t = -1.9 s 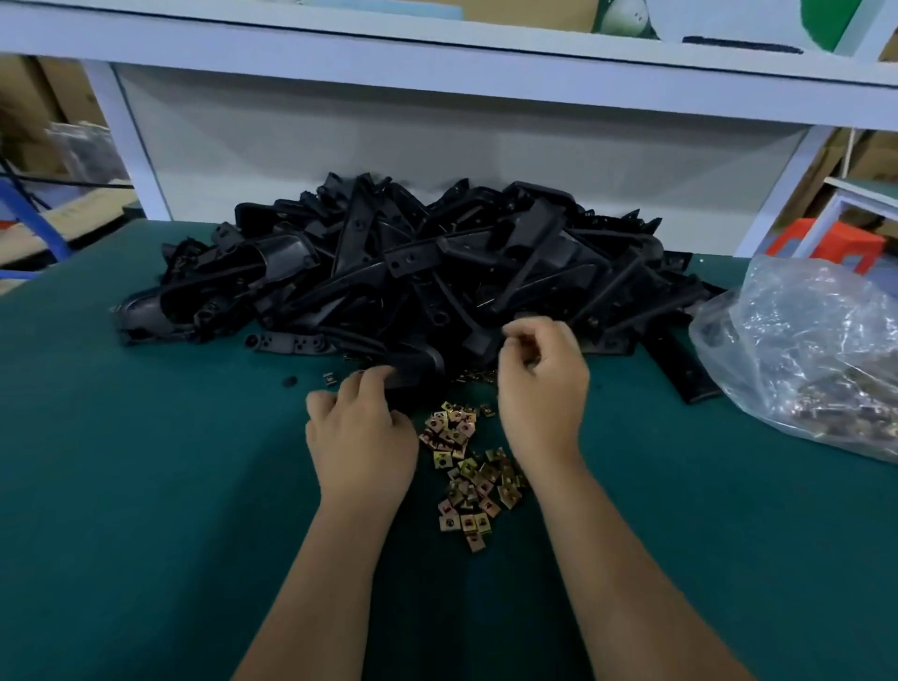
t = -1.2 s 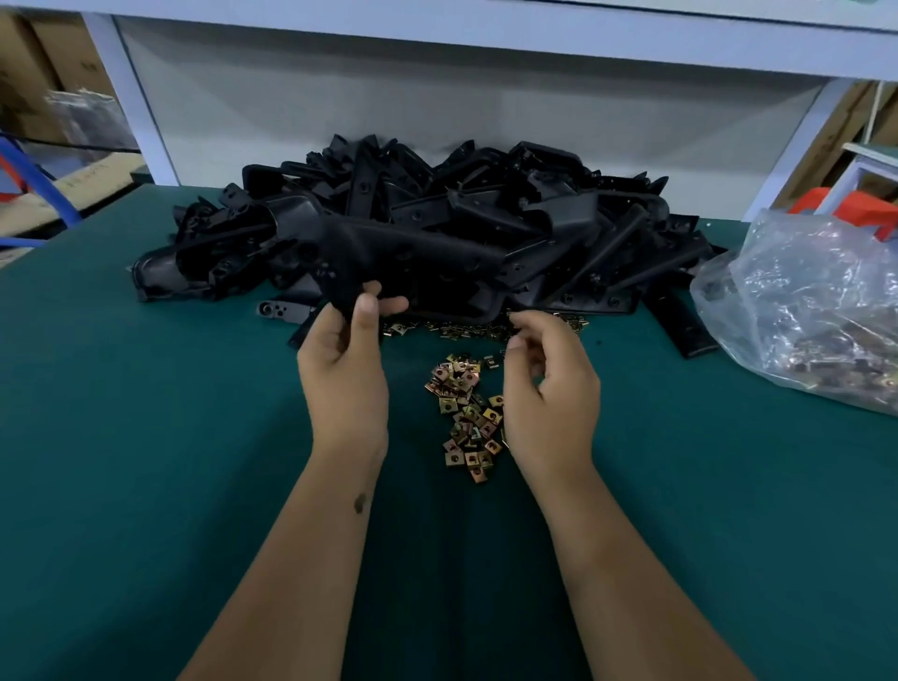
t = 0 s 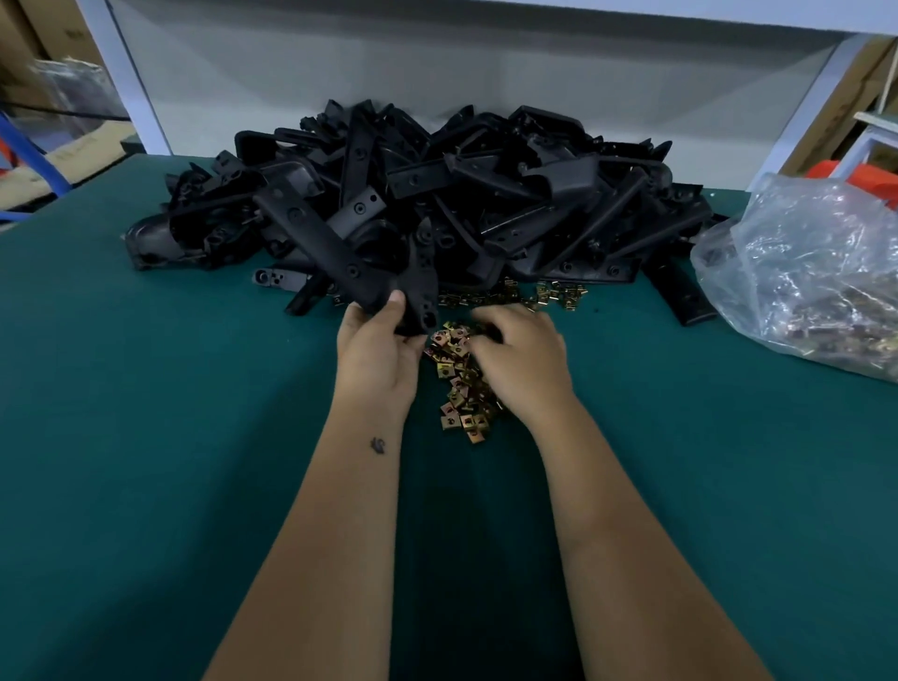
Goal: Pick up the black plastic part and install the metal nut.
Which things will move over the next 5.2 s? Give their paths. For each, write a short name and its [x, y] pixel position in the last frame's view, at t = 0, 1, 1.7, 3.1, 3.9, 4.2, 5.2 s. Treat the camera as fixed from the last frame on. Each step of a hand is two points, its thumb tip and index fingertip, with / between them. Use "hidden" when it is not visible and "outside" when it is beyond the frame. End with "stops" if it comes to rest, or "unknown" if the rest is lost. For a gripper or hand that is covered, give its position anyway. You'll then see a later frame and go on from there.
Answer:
black angled plastic part: [358, 274] [371, 275] [380, 277] [415, 278] [429, 279] [430, 278] [429, 270]
brass clip nut: hidden [473, 347] [487, 320] [496, 287] [507, 288] [498, 287] hidden
left hand: [403, 296]/[401, 285] [424, 297]/[415, 284] [434, 297]/[426, 283] [471, 299]/[469, 281] [488, 304]/[487, 288] [489, 304]/[486, 283] [484, 317]/[476, 283]
right hand: [471, 330]/[464, 307] [479, 342]/[469, 340] [485, 326]/[484, 313] [492, 289]/[492, 290] [503, 283]/[514, 307] [495, 288]/[494, 293] [489, 278]/[482, 311]

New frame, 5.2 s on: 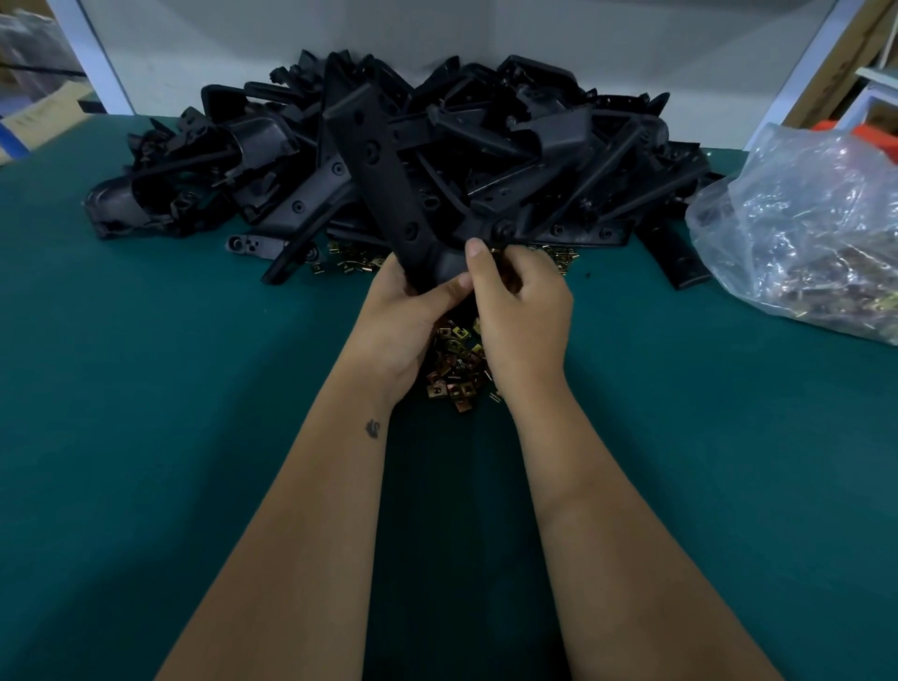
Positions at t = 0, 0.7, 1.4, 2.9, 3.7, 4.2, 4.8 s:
black angled plastic part: [411, 232] [326, 241] [338, 258] [347, 249] [368, 239] [378, 235] [388, 233]
brass clip nut: hidden [386, 201] [403, 224] [419, 223] [441, 220] [452, 216] [469, 217]
brass clip nut: hidden hidden [475, 313] [477, 278] [466, 263] [464, 267] [470, 263]
left hand: [470, 281]/[462, 246] [388, 238]/[394, 228] [399, 255]/[400, 243] [412, 252]/[419, 238] [428, 253]/[436, 234] [441, 260]/[444, 230] [461, 269]/[456, 237]
right hand: [474, 239]/[467, 275] [497, 265]/[535, 239] [479, 308]/[470, 310] [489, 276]/[465, 256] [464, 273]/[464, 251] [466, 271]/[465, 259] [474, 271]/[492, 259]

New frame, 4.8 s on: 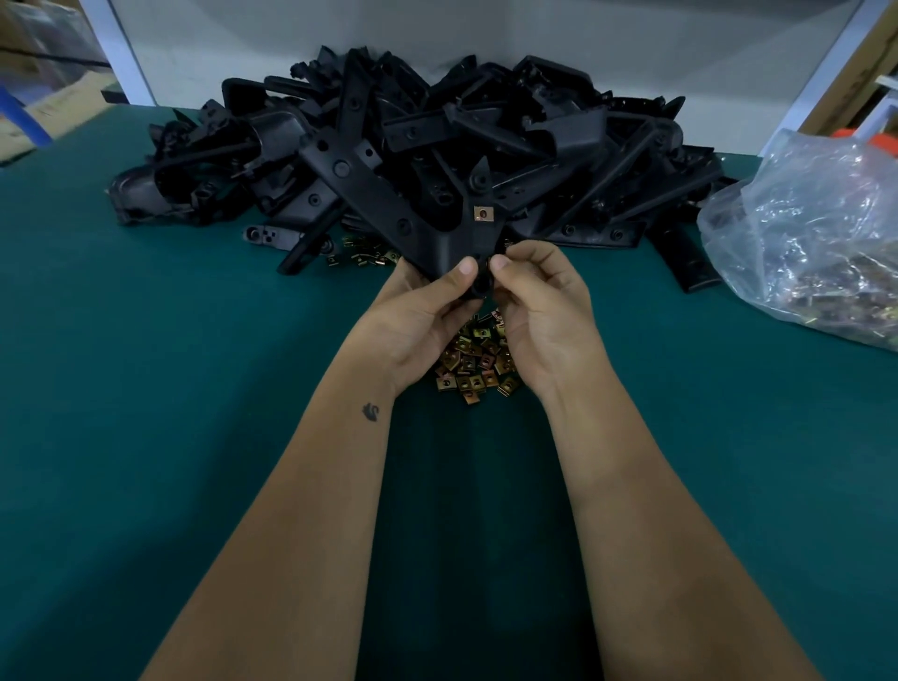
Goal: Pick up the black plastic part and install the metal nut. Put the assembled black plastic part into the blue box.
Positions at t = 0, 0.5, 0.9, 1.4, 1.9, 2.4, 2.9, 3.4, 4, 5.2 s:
black angled plastic part: [404, 227] [404, 223] [400, 219] [402, 223] [390, 225] [419, 221] [434, 226] [436, 238] outside hidden
brass clip nut: [484, 213] [484, 213] [486, 203] [487, 205] [471, 200] [502, 218] [524, 231] [531, 206] outside hidden
brass clip nut: [483, 259] [488, 255] [492, 252] [491, 254] [481, 249] [499, 251] [518, 254] [538, 257] outside hidden
left hand: [474, 265]/[470, 233] [463, 254]/[464, 233] [464, 257]/[470, 230] [465, 259]/[470, 234] [457, 259]/[465, 237] [472, 269]/[480, 228] [488, 273]/[498, 235] [484, 254]/[497, 240] outside outside
right hand: [487, 267]/[505, 256] [486, 253]/[493, 246] [462, 250]/[471, 252] [472, 249]/[468, 272] [455, 245]/[473, 246] [477, 235]/[488, 236] [499, 237]/[504, 234] [501, 276]/[509, 256] outside outside

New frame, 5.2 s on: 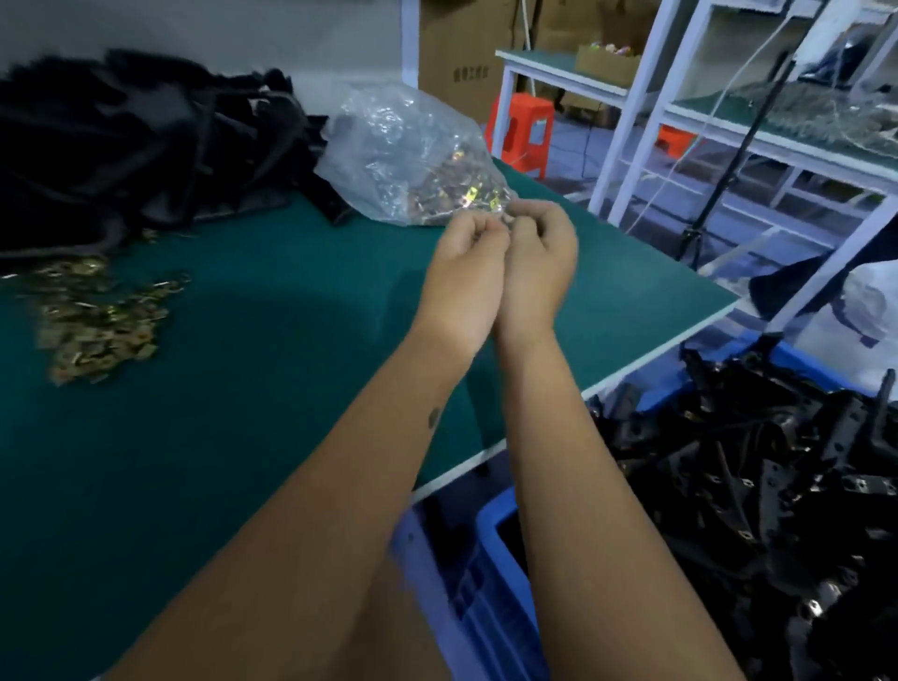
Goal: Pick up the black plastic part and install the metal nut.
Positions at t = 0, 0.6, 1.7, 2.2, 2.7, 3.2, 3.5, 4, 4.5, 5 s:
black angled plastic part: [200, 133] [200, 133] [231, 173] [86, 198] outside outside outside outside outside outside
brass clip nut: hidden hidden hidden hidden hidden [120, 286] [94, 255] [84, 234] [67, 216] [71, 220]
left hand: [496, 242]/[508, 247] [35, 295]/[52, 281] [17, 284]/[43, 262] outside/[14, 226] outside [3, 252]/outside [18, 247]/[25, 235] [26, 246]/[31, 237] [37, 245]/[36, 237] [41, 249]/[49, 239]
right hand: [519, 233]/[502, 214] [179, 269]/[162, 277] [234, 218]/[257, 185] [108, 226]/[138, 186] [176, 267]/[151, 269] [117, 290]/[96, 271] [105, 260]/[72, 235] [93, 237]/[81, 228] [83, 221]/[65, 216] [84, 225]/[69, 219]

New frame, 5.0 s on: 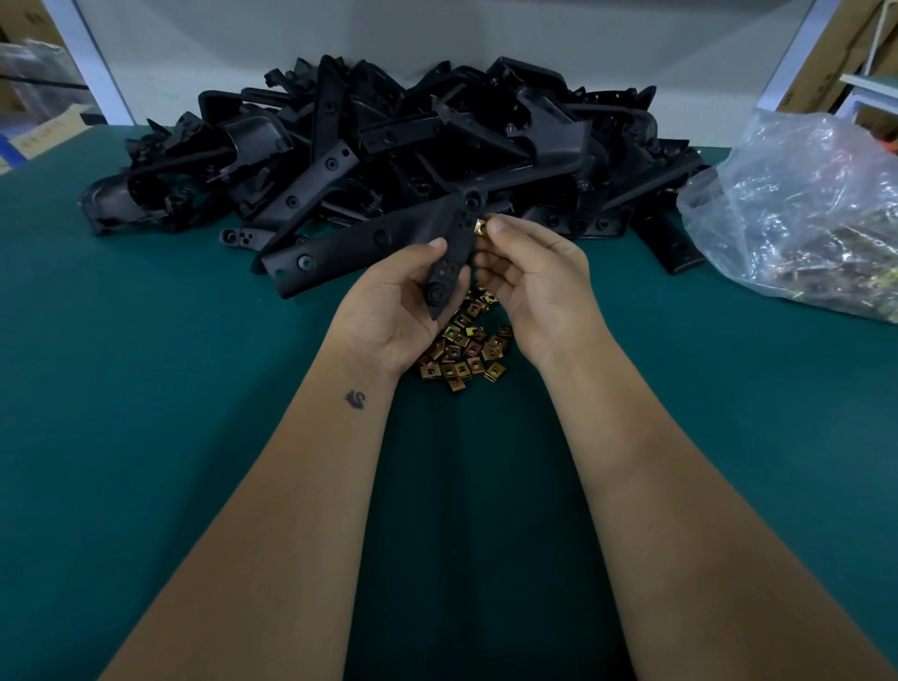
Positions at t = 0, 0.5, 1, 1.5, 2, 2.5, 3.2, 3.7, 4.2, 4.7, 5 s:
black angled plastic part: [393, 234] [389, 230] [384, 229] [387, 232] [349, 225] [347, 229] [360, 220] [376, 212] [384, 209] [389, 196] [396, 197]
brass clip nut: [480, 226] [472, 227] [458, 222] [443, 216] [428, 211] [419, 197] [430, 185] [445, 174] [459, 179] [473, 173] [481, 178]
brass clip nut: hidden hidden hidden hidden hidden [468, 300] [463, 250] [467, 237] stops
left hand: [446, 248]/[456, 240] [444, 229]/[452, 227] [445, 230]/[450, 218] [449, 237]/[451, 226] [407, 225]/[421, 221] [413, 248]/[411, 233] [424, 250]/[431, 234] [438, 241]/[437, 224] [444, 244]/[441, 218] [455, 242]/[441, 205] [460, 248]/[447, 214]
right hand: [485, 233]/[480, 226] [469, 235]/[466, 226] [466, 233]/[463, 231] [455, 236]/[451, 238] [489, 253]/[480, 262] [468, 303]/[462, 296] [468, 261]/[465, 234] [477, 241]/[471, 227] [469, 241]/[470, 224] [465, 237]/[474, 219] [463, 238]/[477, 217]

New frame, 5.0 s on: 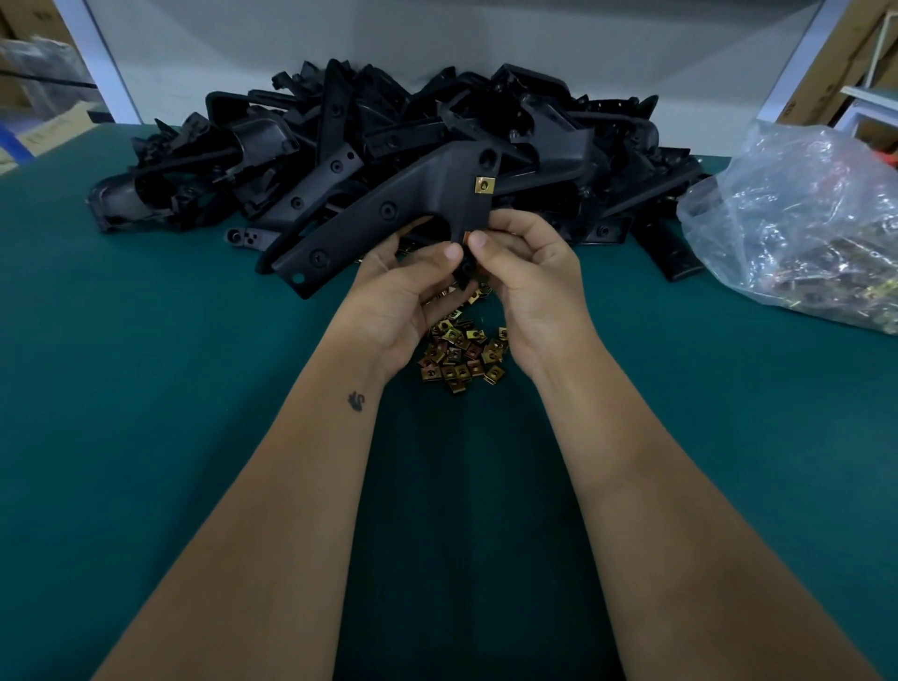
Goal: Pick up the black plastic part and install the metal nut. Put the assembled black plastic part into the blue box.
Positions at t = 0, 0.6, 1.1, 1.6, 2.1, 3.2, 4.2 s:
black angled plastic part: [400, 201] [401, 199] [429, 185] [511, 243] outside hidden hidden
brass clip nut: [484, 184] [484, 176] [515, 182] [592, 217] outside hidden hidden
brass clip nut: [467, 237] hidden hidden [585, 262] outside hidden hidden
left hand: [462, 252]/[450, 218] [446, 251]/[440, 220] [457, 244]/[455, 222] [465, 258]/[465, 252] outside outside [392, 269]/[418, 266]
right hand: [465, 242]/[480, 222] [464, 232]/[464, 234] [478, 219]/[478, 245] [559, 255]/[555, 292] outside outside [650, 264]/[678, 252]

